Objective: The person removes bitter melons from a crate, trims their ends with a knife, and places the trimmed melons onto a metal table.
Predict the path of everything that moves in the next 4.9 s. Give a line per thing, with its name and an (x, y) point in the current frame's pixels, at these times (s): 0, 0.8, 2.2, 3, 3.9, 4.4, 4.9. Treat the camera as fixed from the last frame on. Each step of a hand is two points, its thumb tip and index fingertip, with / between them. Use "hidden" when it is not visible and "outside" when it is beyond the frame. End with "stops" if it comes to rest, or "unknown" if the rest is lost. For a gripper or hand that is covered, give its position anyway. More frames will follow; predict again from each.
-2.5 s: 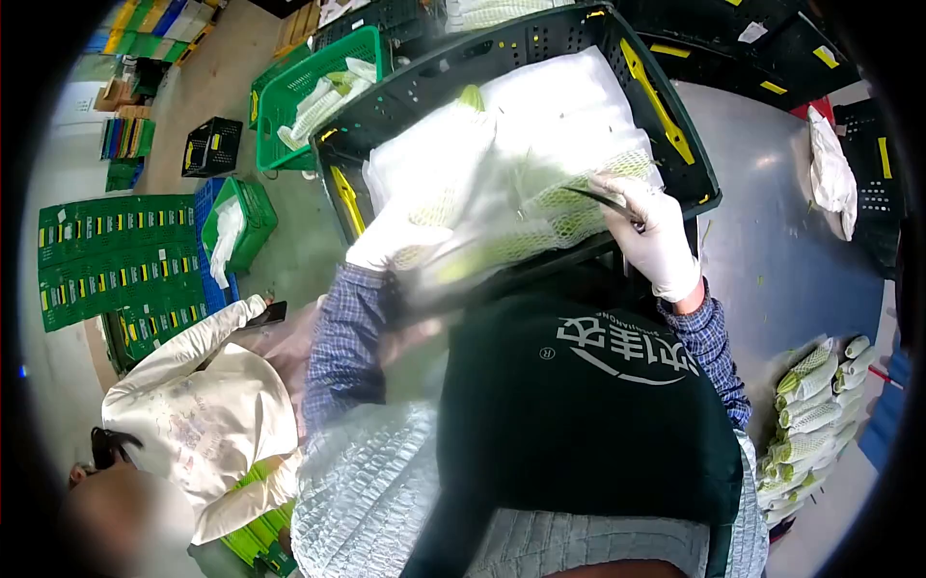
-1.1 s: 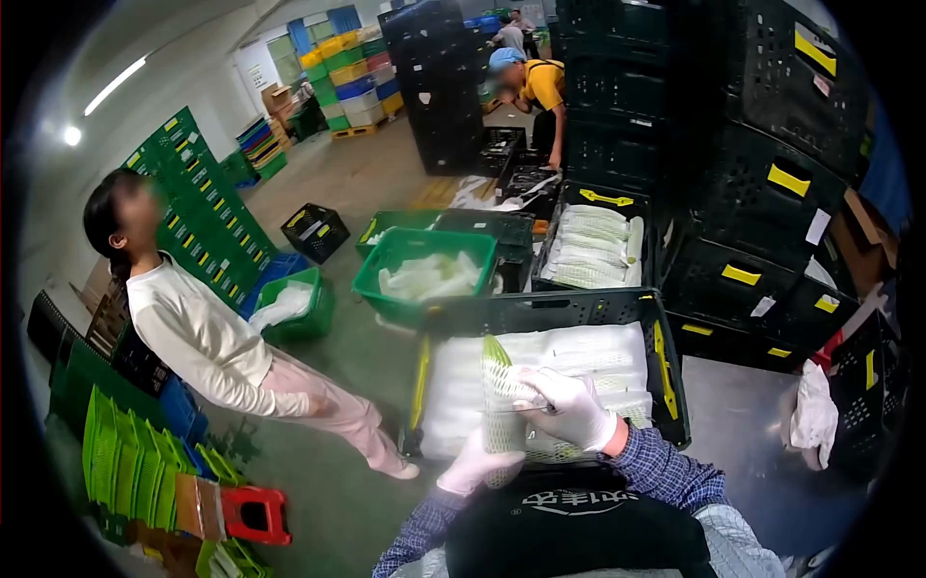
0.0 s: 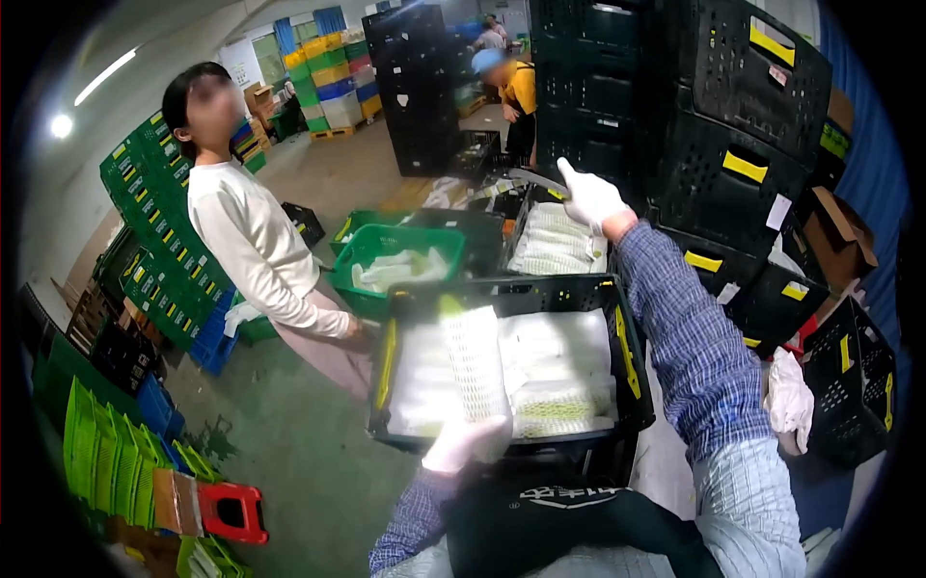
curved dark knife: (544, 182) (551, 340) (593, 367) (598, 297) hidden hidden hidden
bitter melon in foam net: (473, 368) (488, 373) (498, 352) (533, 321) (514, 340) (503, 326) (521, 329)
left hand: (504, 427)/(498, 392) (513, 409)/(519, 378) (517, 383)/(527, 370) (538, 374)/(539, 344) (498, 372)/(500, 349) (492, 345)/(474, 320) (516, 355)/(505, 324)
right hand: (571, 202)/(567, 165) (566, 354)/(564, 342) (592, 384)/(592, 377) (576, 319)/(603, 262) (482, 394)/(474, 368) (484, 394)/(477, 372) (491, 391)/(491, 366)

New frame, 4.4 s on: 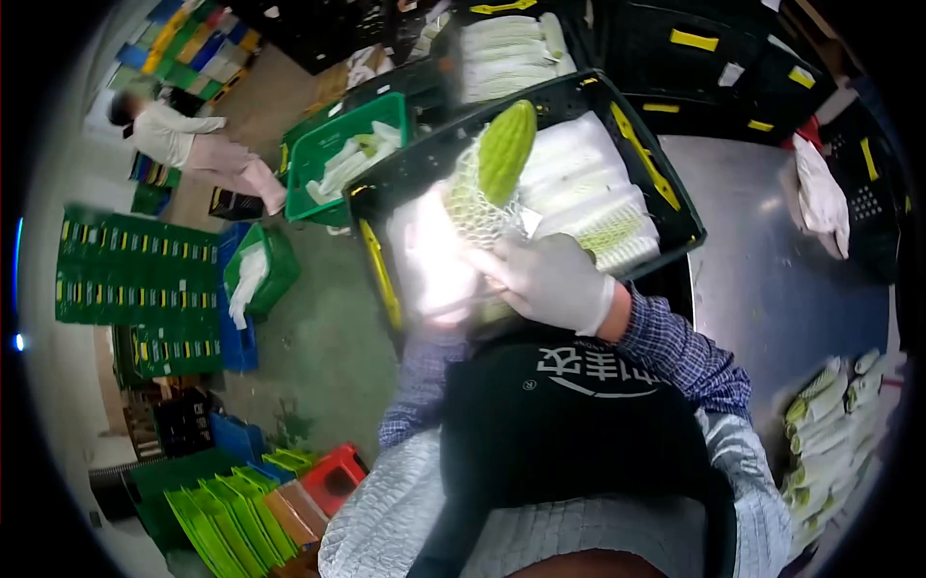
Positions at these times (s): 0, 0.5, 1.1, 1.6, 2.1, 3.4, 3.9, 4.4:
curved dark knife: hidden hidden (604, 234) (667, 229) (720, 226) (563, 194) (700, 128) (647, 189)
bitter melon in foam net: (489, 181) (514, 175) (506, 175) (557, 144) (494, 138) (550, 181) (540, 229) (501, 160)
left hand: (486, 209)/(448, 187) (522, 211)/(489, 176) (528, 209)/(488, 169) (569, 188)/(578, 188) (529, 179)/(537, 152) (507, 164)/(536, 154) (510, 192)/(535, 179) (522, 219)/(507, 172)
right hand: (503, 282)/(482, 257) (510, 272)/(496, 239) (603, 249)/(606, 197) (802, 560)/(813, 549) (684, 236)/(672, 220) (617, 198)/(608, 151) (710, 149)/(724, 120) (595, 229)/(583, 196)

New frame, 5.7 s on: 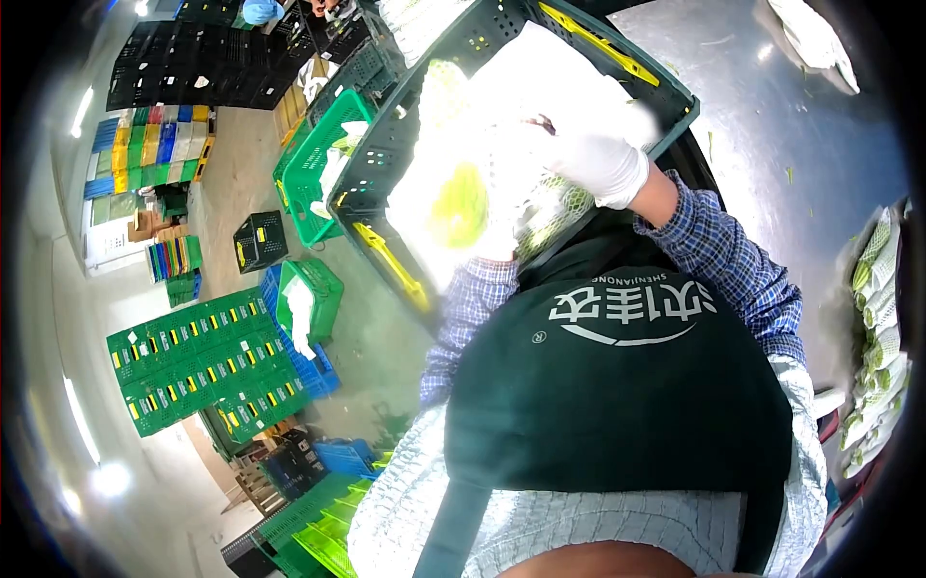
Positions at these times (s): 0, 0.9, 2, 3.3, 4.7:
curved dark knife: (541, 126) hidden hidden (554, 58) (461, 291)
bitter melon in foam net: (454, 159) (822, 113) hidden (830, 383) (830, 383)
bitter melon in foam net: hidden hidden (453, 222) (499, 135) (466, 124)
left hand: (461, 152)/(460, 137) (631, 76)/(688, 98) (435, 173)/(434, 170) (508, 194)/(476, 122) (498, 202)/(466, 147)
right hand: (546, 159)/(529, 145) (709, 157)/(732, 94) (821, 293)/(831, 272) (612, 81)/(595, 52) (503, 250)/(500, 245)

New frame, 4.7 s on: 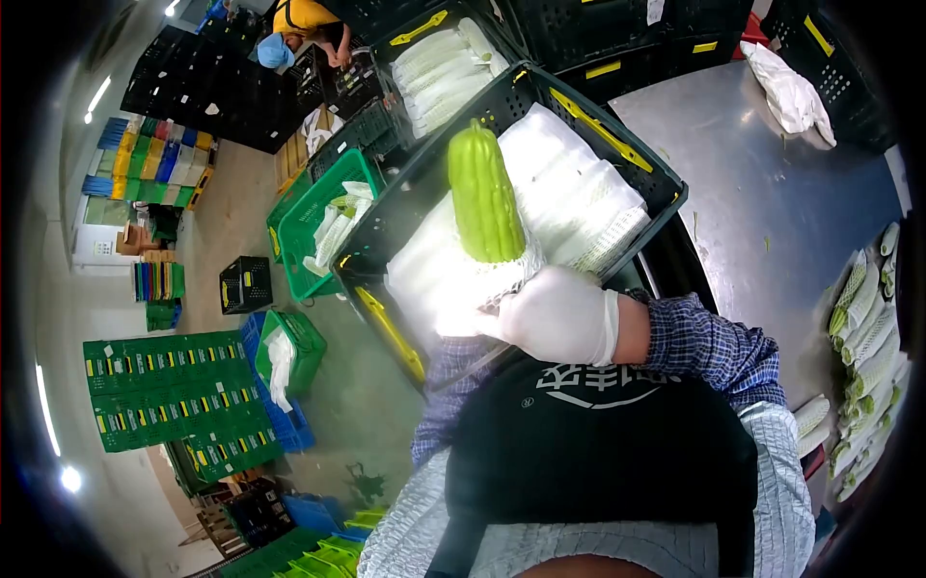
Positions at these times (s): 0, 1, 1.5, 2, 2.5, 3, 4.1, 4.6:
curved dark knife: (475, 364) (543, 183) (572, 224) (451, 345) (467, 367) (473, 372) (615, 220) (613, 216)
bitter melon in foam net: (488, 210) (470, 216) (461, 237) (470, 222) (471, 223) (480, 236) hidden hidden
left hand: (512, 285)/(483, 229) (436, 217)/(364, 193) (481, 283)/(473, 248) (503, 281)/(468, 242) (486, 290)/(466, 259) (475, 289)/(458, 261) (501, 301)/(501, 279) (511, 326)/(487, 291)
right hand: (516, 329)/(512, 324) (536, 263)/(505, 205) (534, 252)/(512, 205) (484, 299)/(465, 274) (481, 324)/(467, 315) (504, 333)/(474, 331) (607, 219)/(604, 204) (608, 221)/(609, 203)

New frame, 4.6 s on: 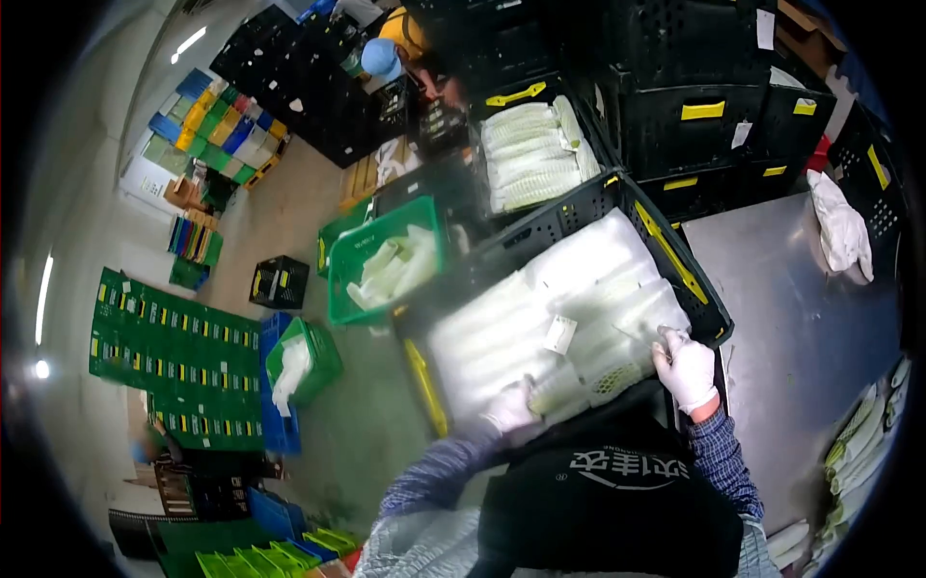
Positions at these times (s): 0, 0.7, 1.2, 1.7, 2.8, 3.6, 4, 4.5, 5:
curved dark knife: (664, 344) (526, 419) (524, 473) (541, 436) (504, 494) (545, 390) (493, 430) (496, 427) (652, 359)
bitter melon in foam net: (586, 383) (547, 366) (514, 385) (508, 411) (522, 364) (557, 347) (567, 360) (567, 356) (461, 330)
left hand: (541, 417)/(527, 379) (564, 392)/(542, 349) (549, 409)/(524, 350) (560, 417)/(551, 358) (514, 380)/(501, 332) (545, 365)/(497, 324) (548, 376)/(531, 351) (542, 383)/(534, 363) (459, 317)/(464, 296)
right hand: (658, 347)/(663, 331) (555, 378)/(546, 342) (556, 426)/(542, 409) (553, 431)/(552, 370) (533, 446)/(522, 435) (558, 394)/(579, 379) (540, 408)/(525, 384) (540, 402)/(524, 381) (627, 349)/(625, 312)

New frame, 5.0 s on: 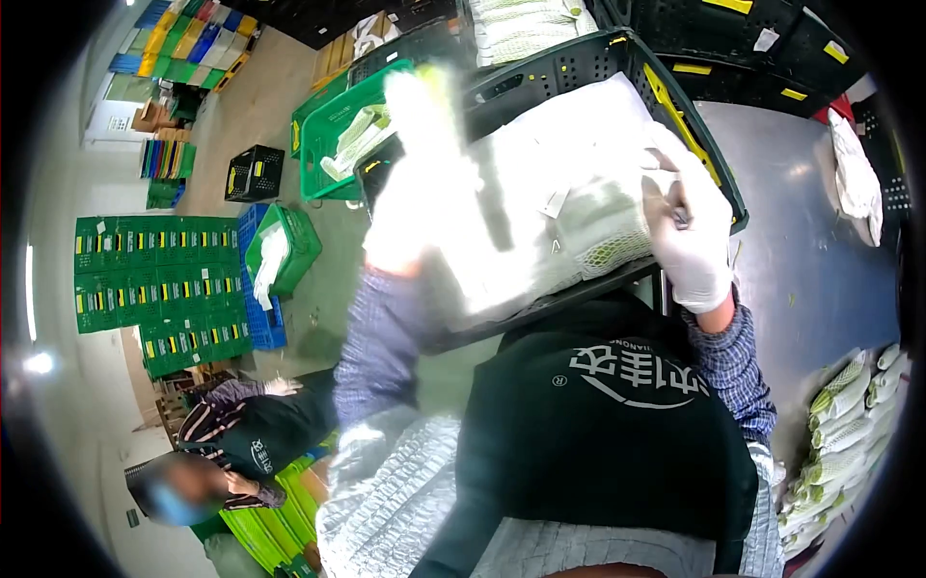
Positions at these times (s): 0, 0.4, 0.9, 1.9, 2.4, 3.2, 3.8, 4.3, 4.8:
curved dark knife: (679, 217) (754, 200) (758, 234) (747, 211) (599, 277) (695, 217) (739, 167) (725, 187) (694, 193)
bitter melon in foam net: (608, 253) (608, 253) (647, 229) (650, 191) (674, 153) (648, 176) (648, 194) hidden hidden
left hand: (435, 154)/(443, 133) (469, 114)/(473, 108) (633, 251)/(627, 240) (644, 234)/(652, 188) (638, 233)/(626, 176) (594, 215)/(566, 155) (524, 192)/(532, 129) (453, 167)/(438, 139) (560, 228)/(555, 186)
right hand: (647, 201)/(647, 152) (719, 204)/(722, 177) (730, 238)/(729, 226) (722, 212)/(743, 172) (653, 247)/(638, 218) (733, 205)/(738, 154) (731, 186)/(726, 158) (705, 201)/(700, 185) (687, 215)/(685, 205)

